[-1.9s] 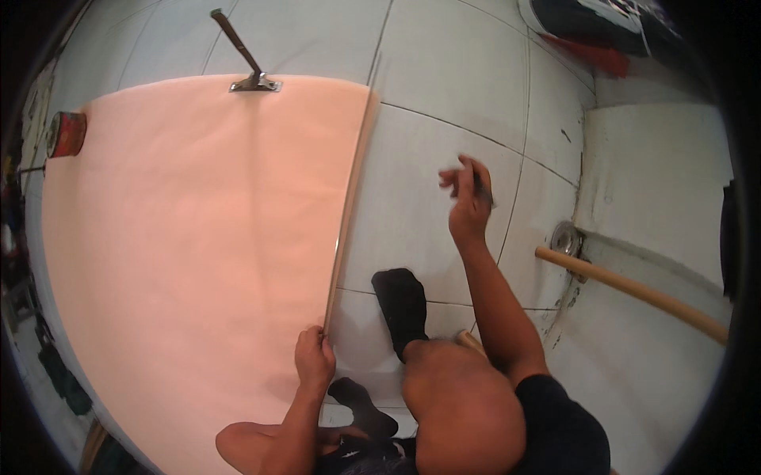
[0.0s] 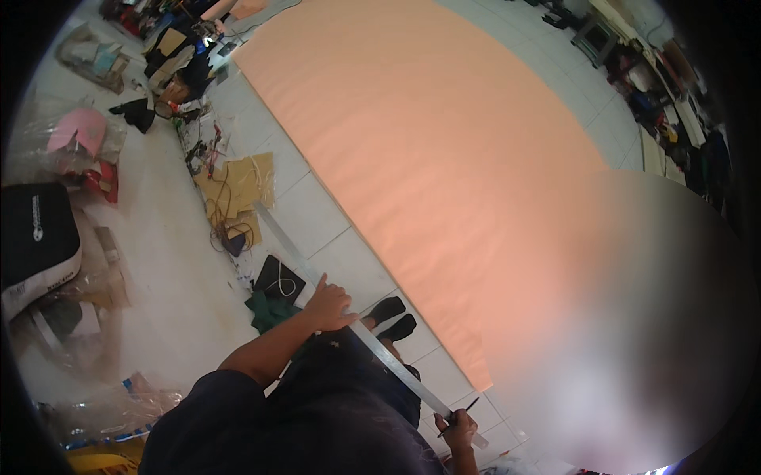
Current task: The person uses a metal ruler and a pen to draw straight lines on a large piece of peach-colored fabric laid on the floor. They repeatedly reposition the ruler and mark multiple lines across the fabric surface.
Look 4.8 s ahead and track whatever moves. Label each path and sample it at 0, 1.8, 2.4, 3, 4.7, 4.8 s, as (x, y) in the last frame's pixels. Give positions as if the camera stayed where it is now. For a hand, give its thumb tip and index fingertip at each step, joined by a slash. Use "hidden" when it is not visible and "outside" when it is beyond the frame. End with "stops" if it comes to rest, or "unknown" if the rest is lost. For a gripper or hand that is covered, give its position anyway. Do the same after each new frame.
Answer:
long metal ruler: (372, 343) (472, 294) (492, 302) (493, 300) (477, 291) (476, 289)
black pen: (458, 417) (495, 335) (515, 341) (512, 343) (510, 361) (511, 360)
left hand: (354, 318)/(342, 309) (415, 232)/(430, 220) (447, 241)/(455, 235) (454, 247)/(460, 243) (429, 229)/(427, 215) (431, 230)/(428, 216)
right hand: (435, 417)/(453, 421) (482, 334)/(491, 337) (506, 339)/(512, 339) (510, 335)/(516, 339) (513, 351)/(516, 356) (514, 352)/(517, 357)

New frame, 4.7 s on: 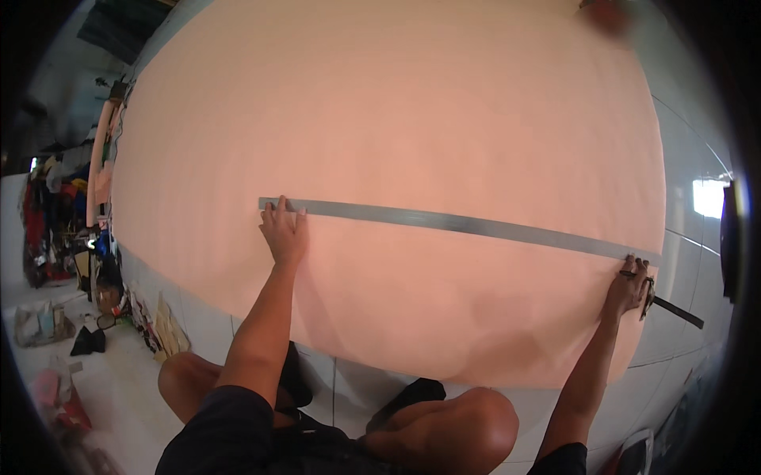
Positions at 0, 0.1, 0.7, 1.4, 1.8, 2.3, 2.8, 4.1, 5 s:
long metal ruler: (470, 224) (466, 224) (455, 220) (492, 224) (509, 225) (525, 223) (523, 222) (479, 227) (508, 224)
black pen: (636, 275) (637, 273) (637, 269) (632, 267) (629, 268) (627, 265) (628, 265) hidden (649, 301)
left hand: (299, 212)/(279, 198) (303, 212)/(281, 199) (300, 211)/(280, 197) (293, 209)/(275, 196) (292, 206)/(276, 193) (287, 200)/(271, 189) (285, 199)/(269, 187) (296, 214)/(277, 200) (440, 260)/(437, 223)
right hand: (629, 254)/(638, 257) (631, 254)/(640, 257) (632, 251)/(641, 253) (627, 251)/(637, 253) (624, 251)/(633, 254) (623, 249)/(631, 252) (623, 249)/(631, 253) (628, 254)/(635, 254) (653, 288)/(656, 282)

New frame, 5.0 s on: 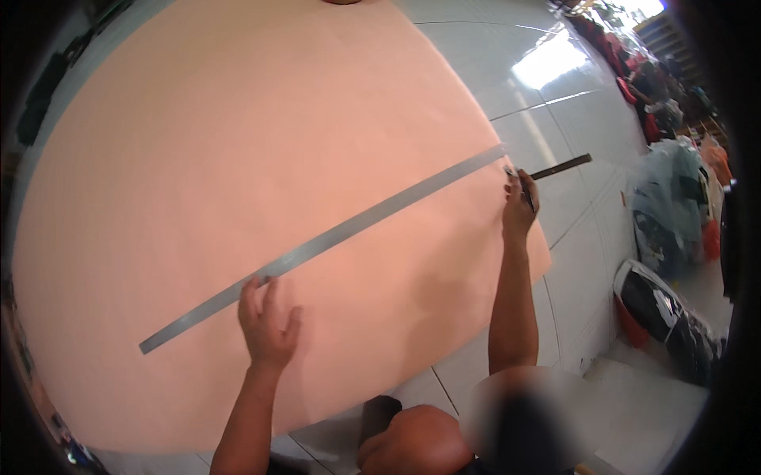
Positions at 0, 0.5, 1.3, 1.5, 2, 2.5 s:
long metal ruler: (332, 236) (352, 224) stops
black pen: (526, 191) (532, 161) (490, 177) (490, 176) (531, 165) (523, 157)
left hand: (294, 308)/(270, 280) (353, 289)/(327, 252) (350, 289)/(320, 250) (348, 290)/(319, 250) (348, 290)/(326, 245) (350, 288)/(325, 245)
right hand: (520, 178)/(520, 172) (519, 154)/(519, 153) (484, 171)/(488, 163) (486, 170)/(489, 163) (519, 157)/(518, 156) (514, 151)/(513, 155)

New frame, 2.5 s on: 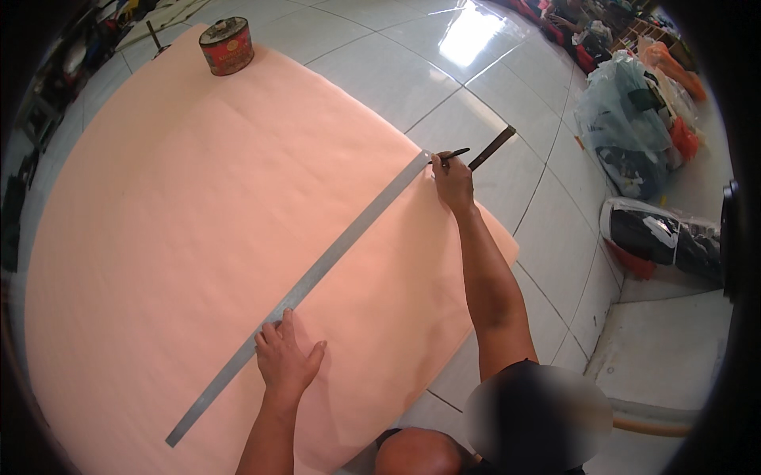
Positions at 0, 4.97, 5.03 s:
long metal ruler: (303, 285) (321, 285) (321, 285)
black pen: (448, 157) (429, 269) (418, 269)
left hand: (320, 346)/(285, 315) (359, 188)/(362, 160) (340, 205)/(339, 182)
right hand: (436, 155)/(438, 158) (412, 272)/(411, 265) (400, 273)/(400, 266)

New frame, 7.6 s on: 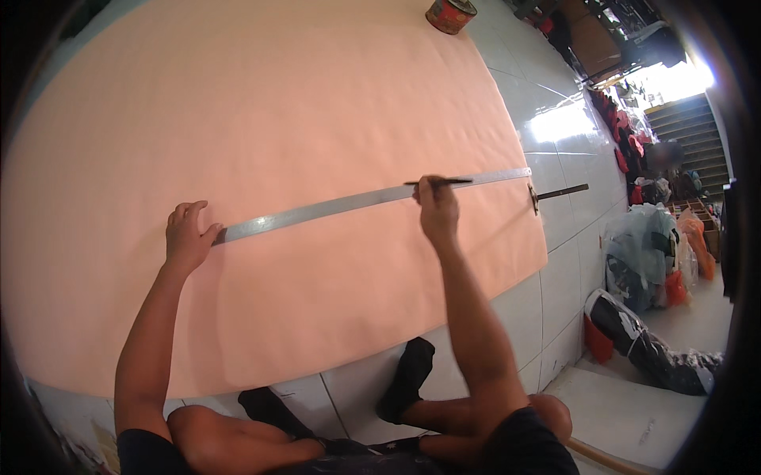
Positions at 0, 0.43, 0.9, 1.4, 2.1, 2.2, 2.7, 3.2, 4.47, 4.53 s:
long metal ruler: (366, 199) (341, 205) (326, 209) (297, 216) (327, 206) (331, 205) (331, 202) (289, 212) (148, 251) (149, 253)
black pen: (439, 182) (424, 198) (404, 200) (232, 232) (356, 204) (398, 198) (459, 189) (514, 244) (326, 221) (319, 229)
left hand: (216, 227)/(203, 207) (215, 233)/(198, 213) (220, 233)/(198, 207) (224, 233)/(199, 196) (220, 235)/(199, 201) (220, 234)/(200, 204) (226, 251)/(221, 236) (137, 265)/(132, 256) (85, 320)/(72, 300) (84, 310)/(71, 291)
right hand: (423, 181)/(420, 180) (410, 196)/(411, 197) (388, 200)/(391, 198) (225, 242)/(230, 235) (339, 210)/(342, 209) (382, 201)/(385, 201) (447, 188)/(448, 182) (505, 245)/(503, 230) (325, 216)/(326, 203) (314, 224)/(313, 210)

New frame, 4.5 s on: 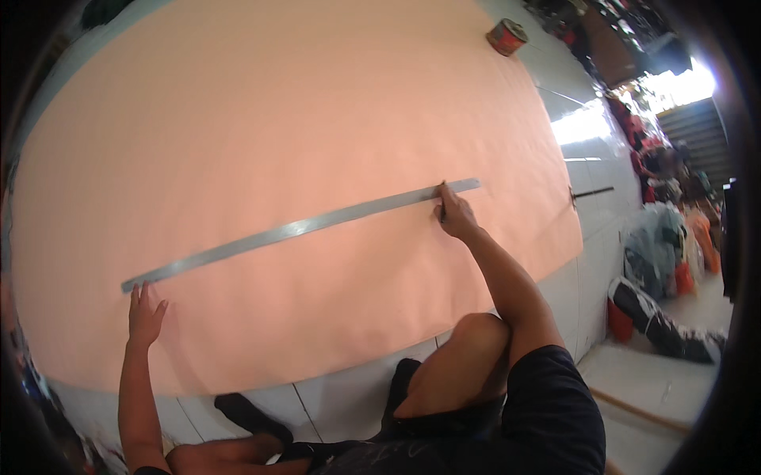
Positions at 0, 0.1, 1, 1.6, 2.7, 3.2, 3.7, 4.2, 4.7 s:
long metal ruler: (304, 226) (303, 227) (283, 231) (287, 228) (255, 233) (235, 239) (236, 246) (262, 239) (276, 233)
black pen: (444, 210) (442, 216) (397, 214) (393, 222) (400, 211) (415, 214) (412, 218) (404, 224) (396, 224)
left hand: (163, 305)/(145, 284) (160, 294)/(141, 274) (140, 271)/(111, 269) (135, 266)/(109, 268) (132, 266)/(115, 265) (144, 280)/(127, 267) (142, 287)/(129, 274) (127, 284)/(116, 277) (124, 280)/(113, 273)
right hand: (443, 206)/(444, 196) (437, 212)/(437, 200) (386, 210)/(398, 202) (383, 214)/(395, 209) (404, 218)/(406, 212) (400, 207)/(411, 202) (399, 212)/(415, 201) (391, 216)/(402, 212) (383, 216)/(395, 212)

